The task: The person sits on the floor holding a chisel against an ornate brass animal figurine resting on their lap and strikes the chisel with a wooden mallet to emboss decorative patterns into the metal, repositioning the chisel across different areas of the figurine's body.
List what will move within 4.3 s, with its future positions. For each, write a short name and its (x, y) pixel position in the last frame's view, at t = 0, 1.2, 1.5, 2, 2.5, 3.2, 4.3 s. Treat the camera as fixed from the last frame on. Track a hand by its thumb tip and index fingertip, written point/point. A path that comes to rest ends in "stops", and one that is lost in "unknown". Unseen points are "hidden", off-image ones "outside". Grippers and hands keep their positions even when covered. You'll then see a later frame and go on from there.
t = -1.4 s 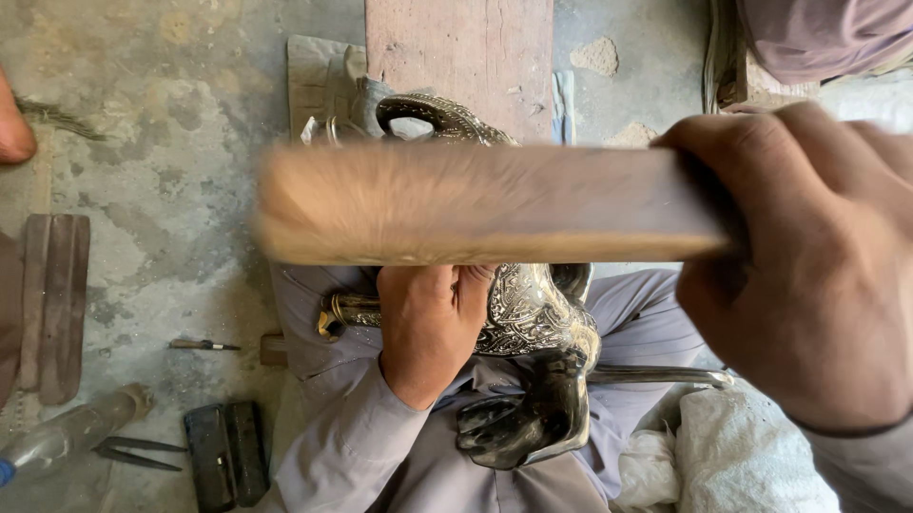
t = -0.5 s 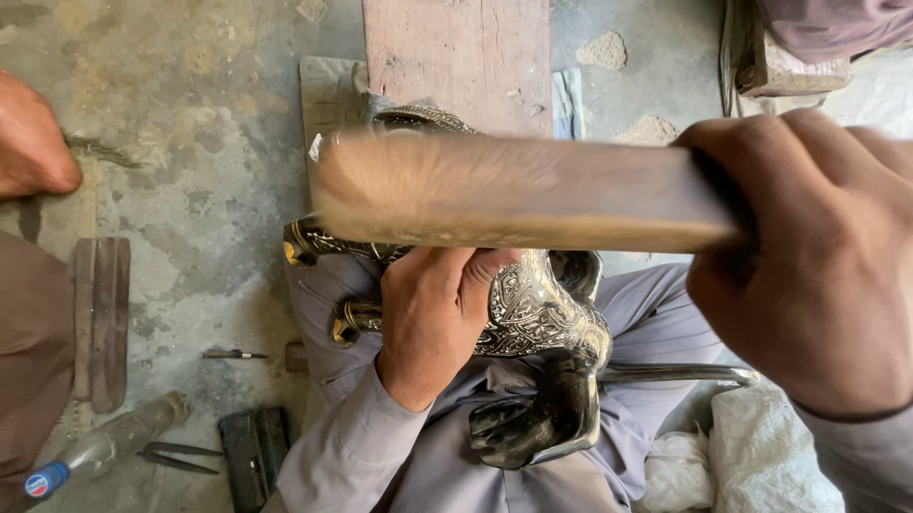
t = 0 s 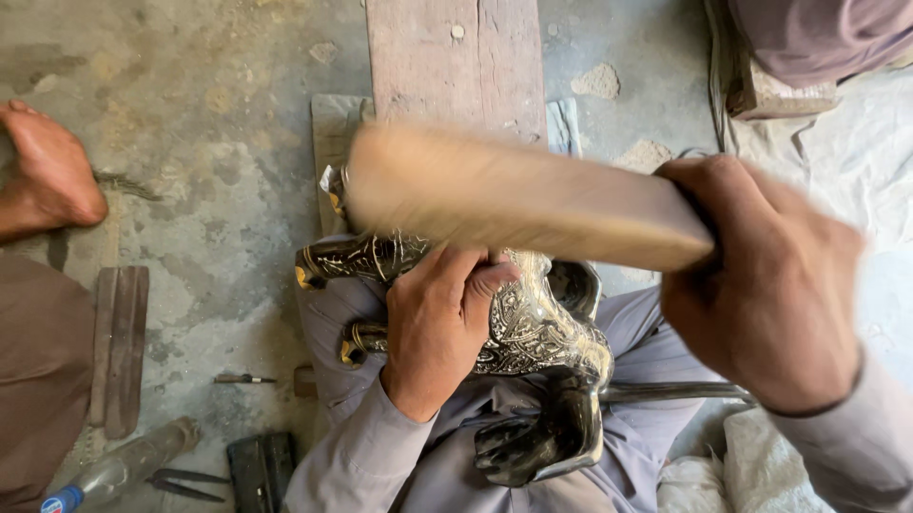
wooden mallet: (564, 204) (611, 162) (596, 231) (581, 226) (621, 172) (571, 191) (543, 212)
small metal chisel: (495, 256) (514, 251) (513, 273) (517, 274) (523, 267) (513, 277) (513, 295)
left hand: (519, 262)/(502, 232) (526, 270)/(510, 246) (525, 281)/(513, 248) (530, 285)/(521, 252) (533, 287)/(524, 251) (527, 292)/(515, 271) (522, 308)/(514, 291)
right hand: (679, 230)/(677, 184) (699, 235)/(689, 196) (680, 254)/(676, 194) (678, 246)/(674, 217) (700, 259)/(692, 204) (689, 278)/(681, 221) (670, 293)/(660, 235)

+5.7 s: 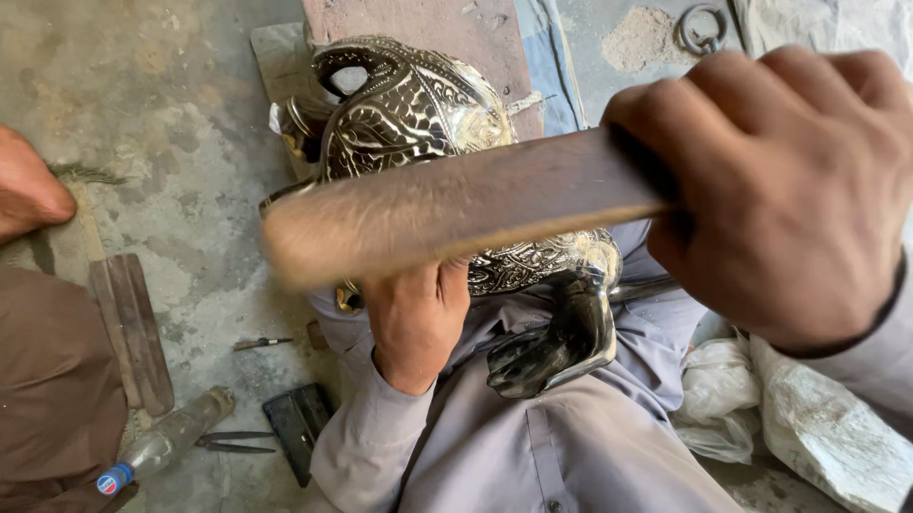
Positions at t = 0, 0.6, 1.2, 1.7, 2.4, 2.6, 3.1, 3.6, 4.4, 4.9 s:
wooden mallet: (535, 188) (540, 181) (532, 198) (456, 237) (467, 209) (424, 247) (526, 227) (485, 230) (511, 236) (468, 272)
left hand: (470, 234)/(461, 215) (488, 235)/(477, 221) (478, 236)/(471, 224) (462, 249)/(452, 241) (457, 254)/(444, 235) (451, 265)/(443, 251) (449, 256)/(438, 248) (452, 256)/(440, 239) (459, 268)/(427, 243) (458, 272)/(439, 250)
right hand: (647, 181)/(622, 111) (664, 191)/(641, 129) (644, 190)/(625, 140) (670, 196)/(632, 163) (649, 188)/(626, 162) (624, 221)/(616, 163) (608, 191)/(587, 129) (624, 159)/(632, 141) (600, 176)/(610, 152) (603, 191)/(623, 173)

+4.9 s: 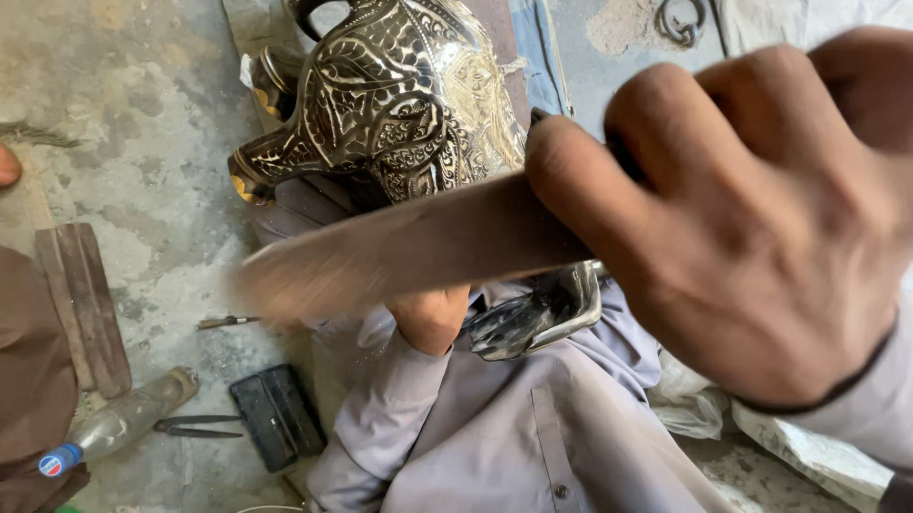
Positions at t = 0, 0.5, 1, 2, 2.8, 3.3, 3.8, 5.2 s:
wooden mallet: (492, 231) (406, 311) (464, 260) (545, 224) (697, 150) (800, 58) outside outside
small metal chisel: hidden hidden hidden hidden (368, 178) outside (461, 6) (466, 23)
left hand: (460, 251)/(446, 231) (459, 263)/(439, 225) (485, 247)/(506, 231) (430, 265)/(405, 246) (392, 183)/(374, 163) (505, 20)/outside (489, 35)/outside (493, 45)/(467, 2)
right hand: (582, 178)/(595, 167) (573, 181)/(574, 160) (549, 196)/(576, 174) (687, 201)/(705, 155) (696, 202)/(733, 176) (722, 153)/(777, 114) outside outside

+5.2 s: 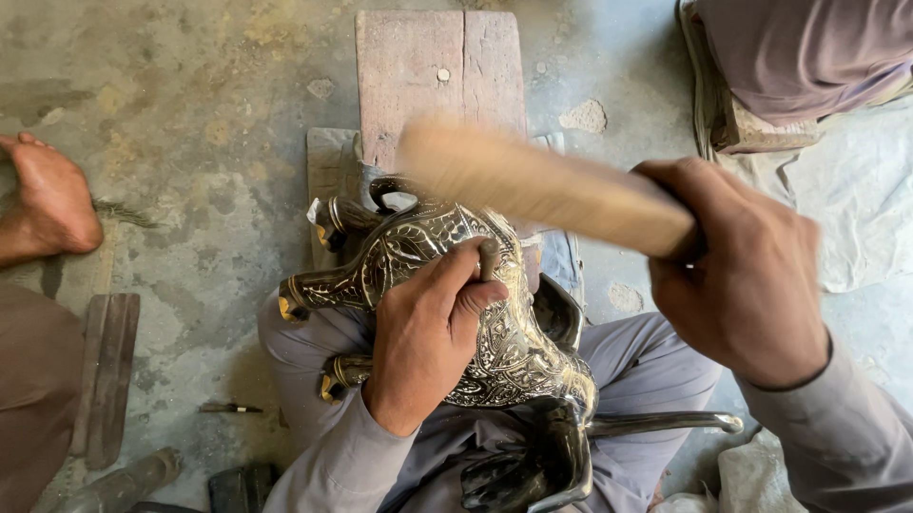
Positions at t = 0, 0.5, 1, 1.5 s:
wooden mallet: (578, 197) (575, 208) (587, 223) (575, 240)
small metal chisel: (486, 264) (496, 263) (501, 280) (500, 285)
left hand: (504, 282)/(489, 250) (511, 282)/(497, 251) (507, 297)/(504, 268) (509, 303)/(504, 267)
right hand: (663, 234)/(647, 182) (659, 252)/(637, 199) (656, 261)/(645, 214) (664, 277)/(646, 228)

